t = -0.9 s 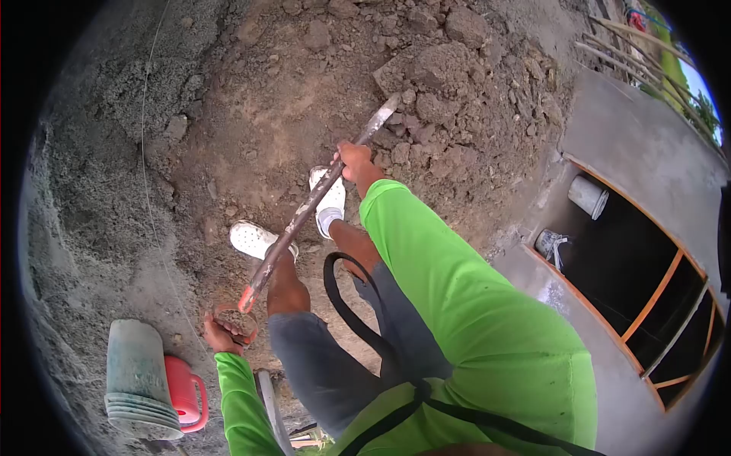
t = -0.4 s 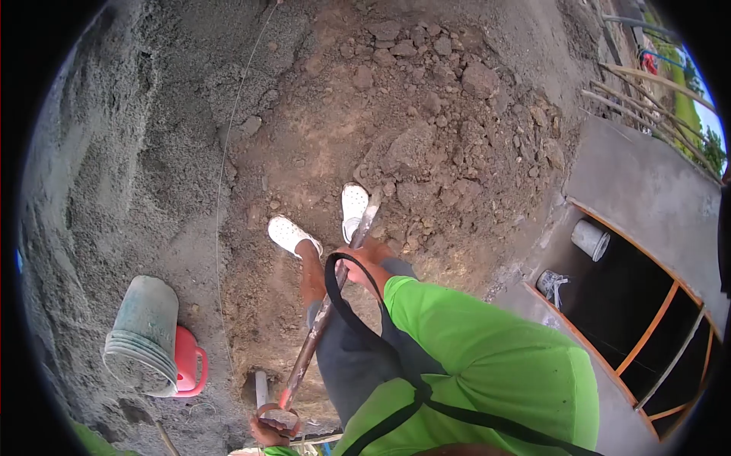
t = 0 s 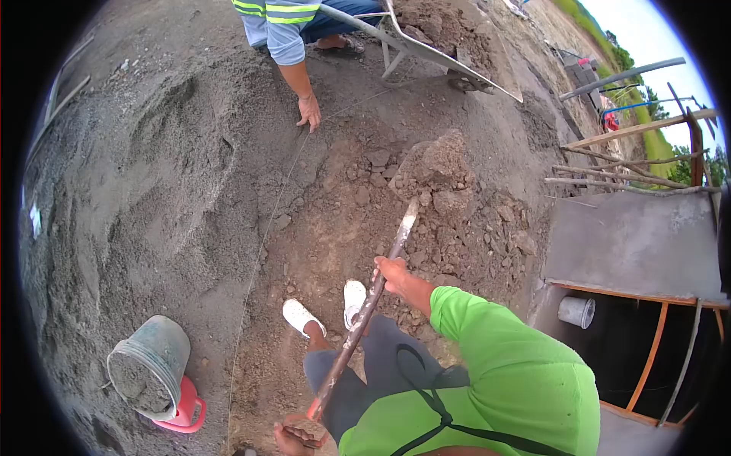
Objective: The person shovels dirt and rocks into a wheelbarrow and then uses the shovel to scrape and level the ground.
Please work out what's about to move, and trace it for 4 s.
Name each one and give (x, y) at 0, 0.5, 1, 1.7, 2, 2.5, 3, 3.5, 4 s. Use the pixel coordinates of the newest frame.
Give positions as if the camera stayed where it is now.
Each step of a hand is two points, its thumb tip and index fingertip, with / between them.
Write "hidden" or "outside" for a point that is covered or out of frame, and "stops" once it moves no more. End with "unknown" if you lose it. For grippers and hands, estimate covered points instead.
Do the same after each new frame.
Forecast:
metal shovel with orange D-handle: (375, 294) (370, 292) (273, 328) (345, 309) (355, 342) (467, 230) (309, 339) (350, 301) (352, 338)
left hand: (275, 423)/(291, 430) (238, 430)/(262, 429) (166, 404)/(185, 413) (246, 361)/(256, 372) (265, 430)/(282, 430) (339, 398)/(375, 405) outside/(216, 455) (263, 315)/(267, 327) (255, 402)/(266, 413)
right hand: (375, 259)/(377, 263) (385, 234)/(389, 236) (257, 329)/(258, 332) (355, 290)/(355, 291) (353, 319)/(354, 321) (471, 145)/(471, 150) (289, 336)/(291, 339) (355, 289)/(355, 290) (352, 330)/(352, 329)

